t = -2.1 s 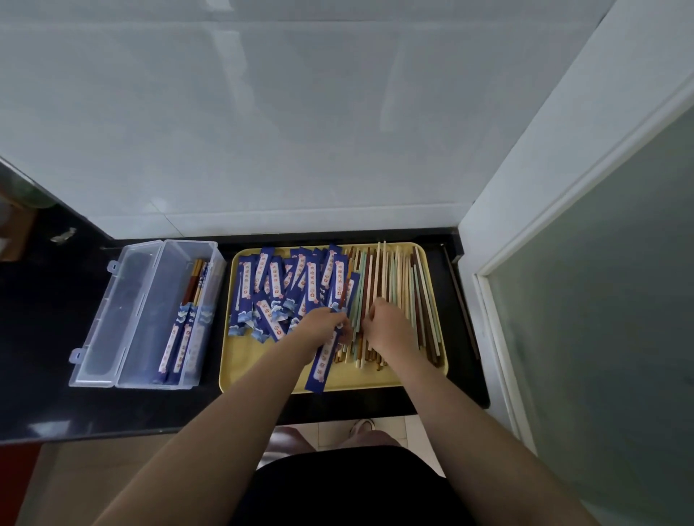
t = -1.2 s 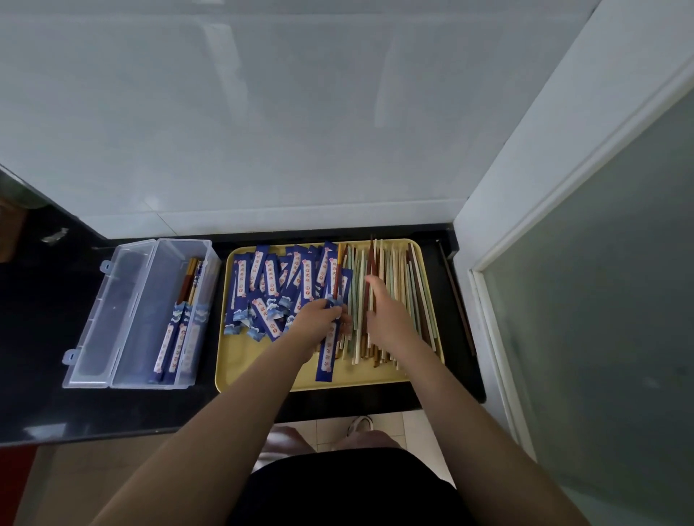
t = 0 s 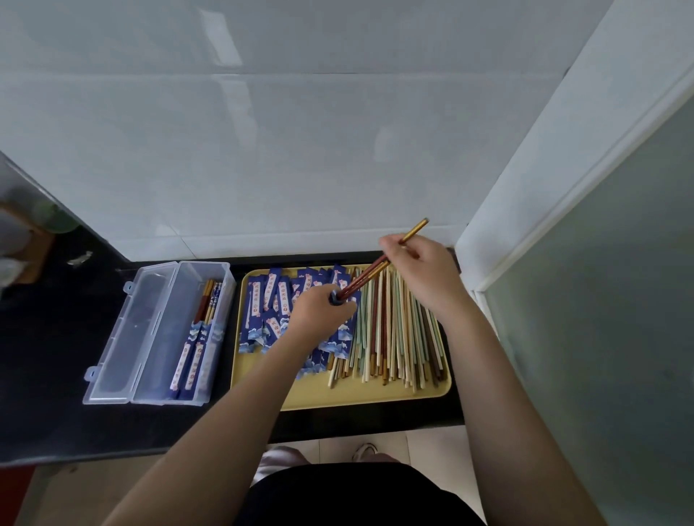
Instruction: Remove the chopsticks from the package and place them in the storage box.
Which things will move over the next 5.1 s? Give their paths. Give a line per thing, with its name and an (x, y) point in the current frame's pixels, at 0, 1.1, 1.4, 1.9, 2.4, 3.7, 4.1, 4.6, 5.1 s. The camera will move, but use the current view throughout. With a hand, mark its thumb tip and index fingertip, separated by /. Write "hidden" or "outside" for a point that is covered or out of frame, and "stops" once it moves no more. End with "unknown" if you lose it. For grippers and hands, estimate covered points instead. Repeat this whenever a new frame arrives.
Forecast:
blue paper chopstick sleeve: (334, 300) (190, 365) (193, 370) (181, 359) stops
brown gold-tipped chopstick: (359, 284) (205, 298) (205, 294) (199, 306) stops
brown gold-tipped chopstick: (382, 260) (208, 297) (209, 294) (202, 306) stops
blue paper chopstick sleeve: hidden (317, 299) (318, 302) (325, 296) (340, 309) (327, 343) (327, 344) (329, 346) (323, 315)
brown gold-tipped chopstick: hidden hidden hidden hidden hidden (383, 302) (383, 302) (383, 302) (388, 246)
left hand: (352, 302)/(343, 310) (194, 309)/(195, 308) (202, 302)/(199, 293) (321, 302)/(327, 269) (342, 308)/(329, 315) (331, 317)/(341, 329) (333, 317)/(343, 328) (336, 324)/(334, 310) (336, 318)/(324, 325)
right hand: (386, 236)/(382, 238) (318, 311)/(329, 302) (318, 321)/(331, 311) (332, 294)/(329, 302) (380, 310)/(377, 310) (365, 345)/(380, 322) (362, 361)/(377, 327) (375, 337)/(373, 304) (399, 224)/(385, 241)

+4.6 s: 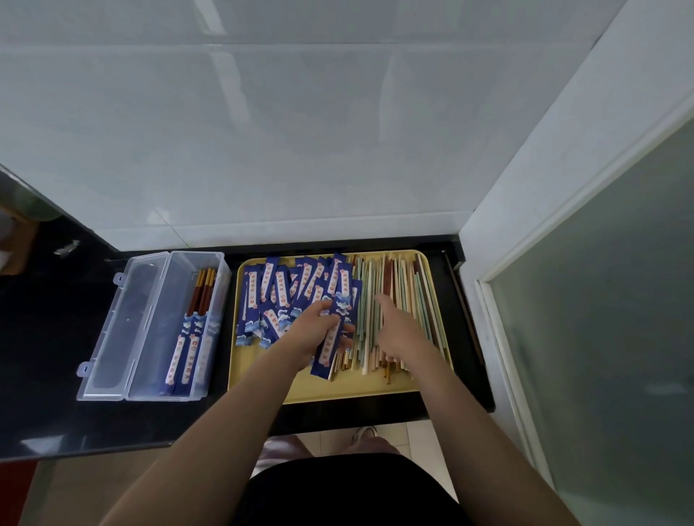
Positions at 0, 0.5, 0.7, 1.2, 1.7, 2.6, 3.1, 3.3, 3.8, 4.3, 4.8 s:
blue paper chopstick sleeve: (330, 339) (324, 309) (326, 311) (327, 339) (330, 347) (331, 336) (321, 315) (324, 314) (310, 310) (265, 285) (180, 356)
brown gold-tipped chopstick: (386, 293) (393, 238) (393, 245) (346, 271) (348, 283) (352, 282) (356, 284) (357, 287) (343, 285) (286, 259) (200, 286)
brown gold-tipped chopstick: hidden hidden hidden (387, 298) (385, 304) (430, 264) (391, 257) (382, 264) (369, 251) (290, 260) (204, 286)
left hand: (337, 317)/(335, 302) (337, 311)/(325, 319) (339, 317)/(329, 322) (353, 306)/(343, 313) (352, 315)/(347, 321) (352, 314)/(346, 324) (336, 322)/(329, 325) (345, 318)/(337, 321) (325, 314)/(319, 320) (290, 274)/(286, 280) (198, 295)/(198, 304)
right hand: (378, 330)/(375, 295) (406, 215)/(390, 234) (406, 219)/(391, 240) (382, 310)/(385, 315) (381, 350)/(384, 349) (448, 242)/(448, 253) (443, 208)/(430, 217) (422, 216)/(413, 227) (409, 203)/(401, 211) (319, 235)/(325, 223) (317, 300)/(322, 302)

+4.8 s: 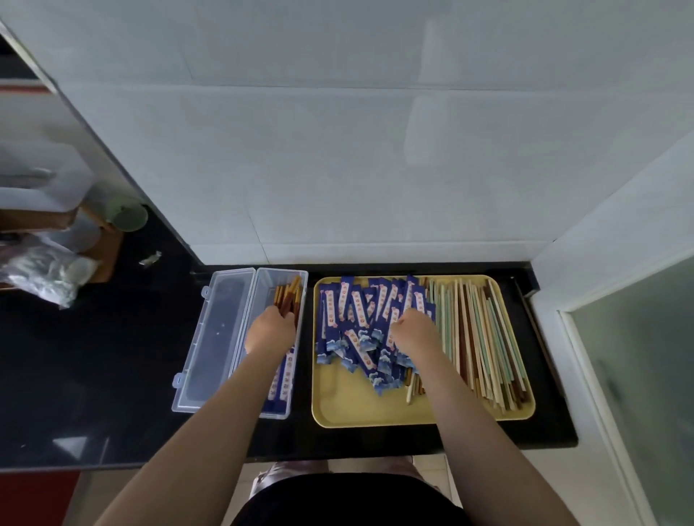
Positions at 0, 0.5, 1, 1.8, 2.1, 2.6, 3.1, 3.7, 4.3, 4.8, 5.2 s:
blue paper chopstick sleeve: (394, 322) (395, 323) (431, 303) (420, 328) (420, 330) (415, 330) (408, 362) (427, 347) (432, 346) (436, 358) (420, 368)
pale bamboo chopstick: hidden hidden hidden hidden (462, 326) (490, 305) (525, 280) (529, 292) (534, 292) (484, 301) (458, 310)
left hand: (285, 313)/(283, 321) (290, 313)/(293, 321) (374, 298)/(375, 290) (431, 337)/(422, 347) (429, 339)/(416, 346) (433, 316)/(417, 314) (442, 334)/(430, 349) (443, 355)/(431, 355) (443, 357)/(432, 356) (470, 316)/(463, 332) (450, 328)/(447, 335)
right hand: (399, 323)/(401, 325) (388, 350)/(408, 318) (440, 316)/(435, 314) (442, 365)/(452, 357) (447, 370)/(450, 362) (477, 334)/(469, 323) (544, 262)/(522, 273) (555, 264)/(544, 276) (563, 264)/(549, 277) (485, 293)/(506, 260) (485, 305)/(479, 296)

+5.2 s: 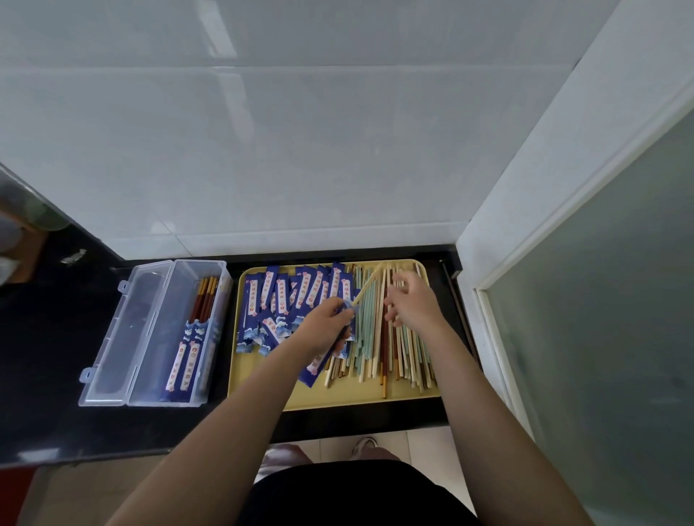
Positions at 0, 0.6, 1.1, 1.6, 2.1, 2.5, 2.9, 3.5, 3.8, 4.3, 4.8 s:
blue paper chopstick sleeve: (324, 349) (313, 370) (338, 324) (343, 321) (330, 323) (322, 343) (327, 348) (271, 334) (185, 331) (194, 363) (184, 360)
pale bamboo chopstick: (363, 291) (343, 304) (352, 259) (339, 251) (366, 286) (374, 295) (378, 298) (296, 259) (197, 273) (207, 295) (206, 301)
pale bamboo chopstick: hidden (390, 311) (332, 283) (392, 282) (411, 263) (411, 268) (402, 277) (299, 260) (199, 274) (210, 294) (209, 301)
blue paper chopstick sleeve: hidden hidden hidden hidden hidden hidden hidden hidden (277, 339) (289, 341) (327, 311)
left hand: (354, 308)/(353, 316) (332, 328)/(333, 332) (347, 292)/(357, 297) (344, 284)/(356, 287) (341, 312)/(345, 314) (344, 311)/(353, 325) (353, 311)/(363, 323) (286, 292)/(290, 298) (182, 304)/(191, 307) (195, 307)/(195, 305) (311, 307)/(304, 271)
right hand: (392, 285)/(390, 277) (376, 345)/(380, 342) (364, 314)/(363, 320) (391, 285)/(384, 281) (430, 252)/(416, 252) (431, 255)/(416, 255) (402, 273)/(450, 237) (355, 278)/(352, 277) (308, 324)/(311, 334) (292, 362)/(304, 350) (327, 316)/(334, 326)

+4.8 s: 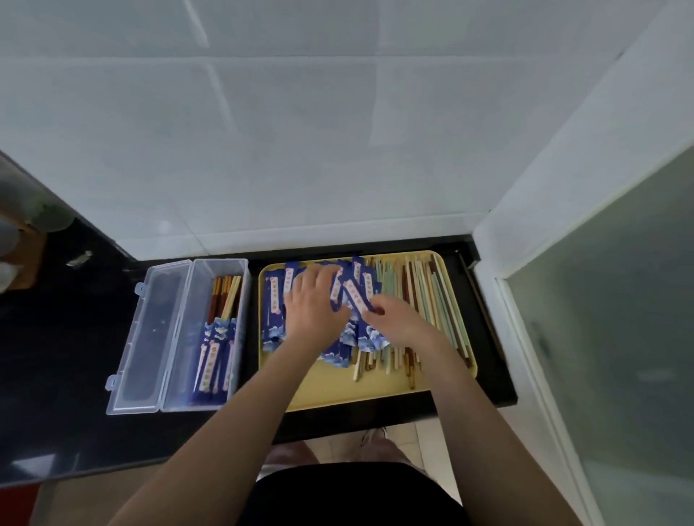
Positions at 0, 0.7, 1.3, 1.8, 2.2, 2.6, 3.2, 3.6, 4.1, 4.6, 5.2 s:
blue paper chopstick sleeve: (361, 307) (364, 322) (357, 333) (365, 323) (372, 318) (381, 310) (347, 360) (345, 366) (358, 356) (361, 348) (367, 342)
pale green chopstick: hidden hidden (398, 309) (415, 285) (424, 275) (399, 280) (352, 308) hidden hidden hidden (386, 296)
pale green chopstick: hidden hidden hidden hidden hidden hidden hidden (393, 311) (428, 278) (426, 278) (391, 291)
left hand: (345, 303)/(335, 267) (383, 316)/(369, 318) (377, 318)/(365, 324) (381, 315)/(378, 320) (391, 330)/(373, 335) (403, 317)/(388, 320) (361, 314)/(367, 326) (361, 319)/(370, 331) (372, 314)/(382, 318) (373, 330)/(387, 335) (386, 299)/(398, 311)
right hand: (361, 312)/(368, 321) (406, 328)/(409, 332) (397, 335)/(403, 326) (431, 290)/(433, 292) (478, 237)/(467, 240) (422, 257)/(417, 261) (389, 340)/(399, 322) (391, 335)/(402, 323) (455, 285)/(453, 291) (463, 242)/(456, 243) (402, 274)/(391, 284)

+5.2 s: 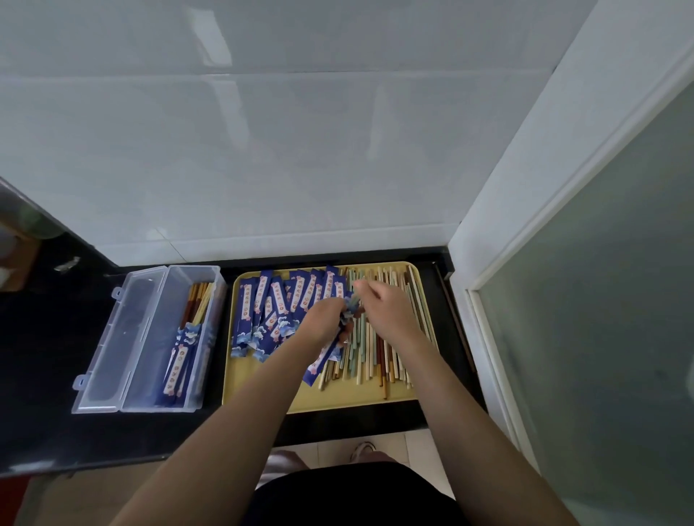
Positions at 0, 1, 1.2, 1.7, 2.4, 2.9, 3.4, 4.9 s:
blue paper chopstick sleeve: (326, 349) (193, 354) (168, 355) stops
pale green chopstick: (350, 304) (207, 311) (181, 312) stops
pale green chopstick: (355, 298) (209, 310) (183, 312) stops
blue paper chopstick sleeve: hidden (275, 299) (270, 293) (319, 317) (318, 365) (318, 348) (323, 334) (327, 372)
pale bamboo chopstick: hidden hidden hidden hidden (379, 314) (366, 280) (376, 275) (346, 299)
left hand: (343, 306)/(355, 318) (221, 299)/(222, 288) (254, 304)/(257, 286) (331, 311)/(316, 324) (339, 326)/(332, 342) (340, 327)/(336, 331) (333, 345)/(323, 349) (341, 325)/(348, 335)
right hand: (357, 280)/(350, 291) (284, 324)/(296, 335) (289, 317)/(290, 319) (375, 312)/(373, 318) (376, 333)/(377, 335) (368, 283)/(364, 279) (387, 254)/(377, 263) (386, 334)/(387, 337)

